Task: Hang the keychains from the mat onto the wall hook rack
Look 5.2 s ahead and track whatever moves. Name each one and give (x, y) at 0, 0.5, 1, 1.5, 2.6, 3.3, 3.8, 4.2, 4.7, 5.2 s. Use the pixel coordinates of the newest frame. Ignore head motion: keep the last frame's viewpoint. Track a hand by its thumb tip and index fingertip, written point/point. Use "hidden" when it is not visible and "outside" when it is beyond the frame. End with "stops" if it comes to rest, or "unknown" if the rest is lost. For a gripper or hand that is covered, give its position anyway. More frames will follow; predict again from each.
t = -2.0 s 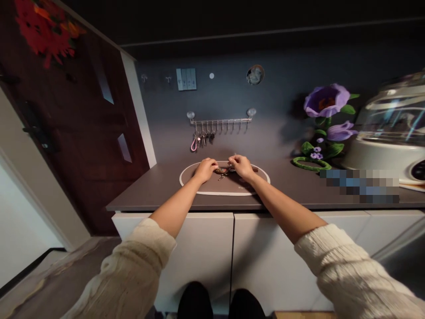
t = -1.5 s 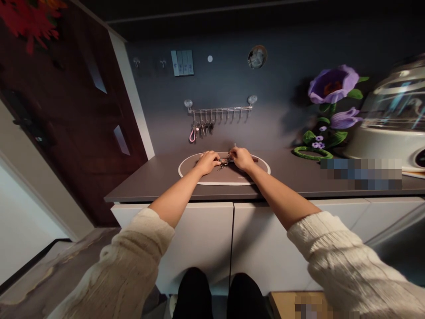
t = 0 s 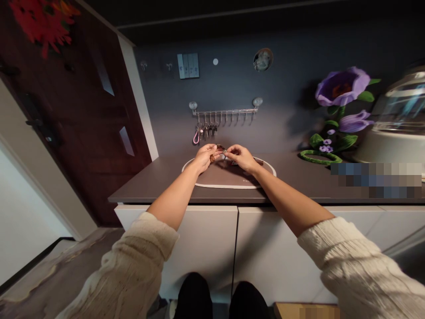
keychain with brown leather strap: (220, 156) (224, 156) (227, 162) (223, 163) (219, 153) (220, 132) (221, 132) (220, 134) stops
left hand: (218, 146)/(217, 147) (218, 148)/(218, 149) (219, 150)/(221, 148) (228, 152)/(227, 153) (220, 145)/(221, 145) (214, 148)/(215, 149) (213, 149)/(215, 150) (214, 149)/(215, 150) (216, 151)/(217, 151) (217, 154)/(218, 154)
right hand: (225, 153)/(227, 153) (230, 149)/(230, 150) (232, 146)/(231, 149) (228, 147)/(228, 149) (224, 139)/(226, 142) (224, 117)/(224, 121) (224, 121)/(223, 124) (222, 123)/(223, 125) (224, 128)/(225, 127) (228, 131)/(230, 128)

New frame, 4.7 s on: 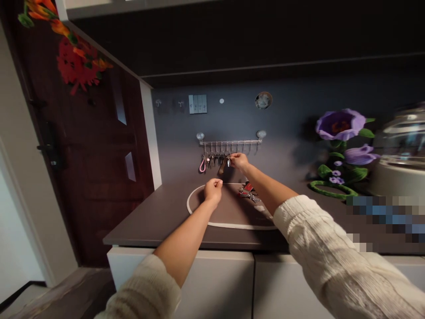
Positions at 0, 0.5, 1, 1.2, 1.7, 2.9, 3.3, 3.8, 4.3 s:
small ring of silver keys: (244, 195) (244, 195) (244, 195) (244, 195) (244, 192) (230, 191) (231, 187) (235, 188) (240, 188)
left hand: (222, 181)/(223, 182) (223, 184)/(224, 184) (234, 191)/(234, 191) (240, 191)/(239, 192) (240, 192)/(240, 195) (228, 183)/(230, 184) (229, 180)/(231, 180) (232, 179)/(234, 178) (239, 178)/(239, 179)
right hand: (229, 158)/(230, 157) (234, 161)/(235, 158) (247, 181)/(246, 180) (251, 185)/(248, 185) (249, 188)/(246, 187) (250, 195)/(246, 197) (250, 195)/(246, 197) (248, 190)/(245, 192) (241, 183)/(241, 184)

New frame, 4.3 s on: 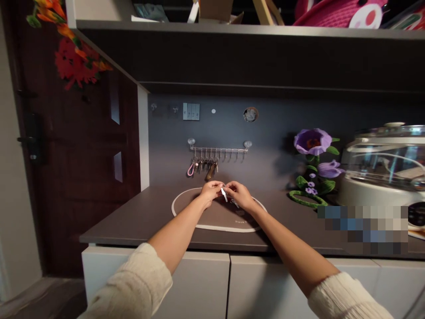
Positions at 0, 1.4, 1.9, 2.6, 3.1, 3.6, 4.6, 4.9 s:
small ring of silver keys: (223, 192) (220, 165) stops
left hand: (224, 183)/(224, 184) (214, 181)/(216, 182) (214, 182)/(217, 183) (215, 183)/(217, 184) (221, 191)/(223, 192) (224, 199)/(226, 199) (223, 192)/(228, 192) (229, 196)/(230, 197)
right hand: (224, 188)/(225, 189) (222, 157)/(221, 157) (222, 159)/(222, 159) (227, 166)/(225, 167) (232, 195)/(231, 196) (232, 199)/(229, 200) (230, 188)/(231, 189) (232, 184)/(233, 186)

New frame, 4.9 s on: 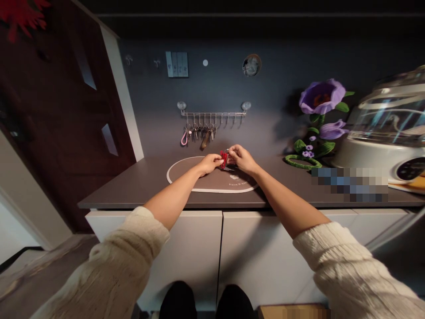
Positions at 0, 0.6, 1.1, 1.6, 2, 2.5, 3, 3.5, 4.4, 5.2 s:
keychain with red loop: (224, 159) (225, 154) (220, 155) (220, 152) (218, 150) (221, 148) (227, 136) (225, 131) (222, 134) (222, 135)
left hand: (225, 162)/(226, 163) (222, 151)/(222, 151) (220, 146)/(221, 143) (221, 145)/(221, 142) (221, 145)/(222, 142) (217, 142)/(217, 140) (216, 151)/(216, 154) (216, 156)/(218, 160) stops
right hand: (229, 150)/(230, 152) (230, 148)/(232, 149) (223, 155)/(225, 156) (225, 145)/(226, 140) (219, 145)/(215, 145) (219, 144)/(219, 147) (224, 128)/(225, 133) (221, 122)/(222, 126) (223, 131)/(220, 134) (229, 142)/(228, 141)

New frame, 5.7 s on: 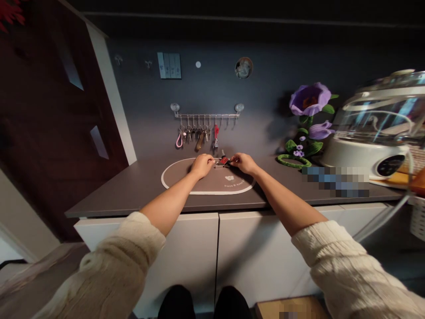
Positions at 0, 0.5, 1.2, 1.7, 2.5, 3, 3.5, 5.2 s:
keychain with dark fob and strap: (228, 162) (229, 163) (227, 159) (225, 155) (224, 153) (216, 158) (213, 159) (226, 138)
left hand: (214, 161)/(214, 163) (215, 161)/(215, 162) (216, 161)/(217, 162) (220, 160)/(219, 161) (214, 152)/(216, 155) (205, 145)/(207, 148) (209, 145)/(211, 148) (210, 151)/(212, 156)
right hand: (231, 163)/(231, 161) (232, 167)/(231, 165) (228, 155)/(228, 154) (227, 148)/(227, 148) (233, 144)/(233, 144) (225, 157)/(224, 155) (223, 164)/(219, 158) (226, 123)/(229, 127)

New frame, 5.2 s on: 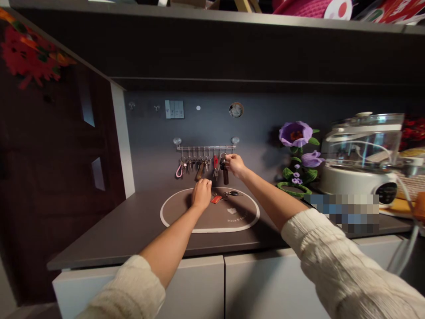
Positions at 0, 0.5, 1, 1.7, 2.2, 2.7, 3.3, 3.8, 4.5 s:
black-headed key on ring: (232, 193) (232, 193) (232, 193) (232, 193) (232, 193) (229, 196) (225, 191) (222, 193) (218, 192)
left hand: (210, 182)/(212, 186) (210, 181)/(212, 187) (209, 181)/(211, 186) (209, 182)/(211, 187) (214, 188)/(215, 190) (216, 192)/(217, 193) (216, 191)/(218, 192) (218, 187)/(219, 187) (215, 182)/(217, 185)

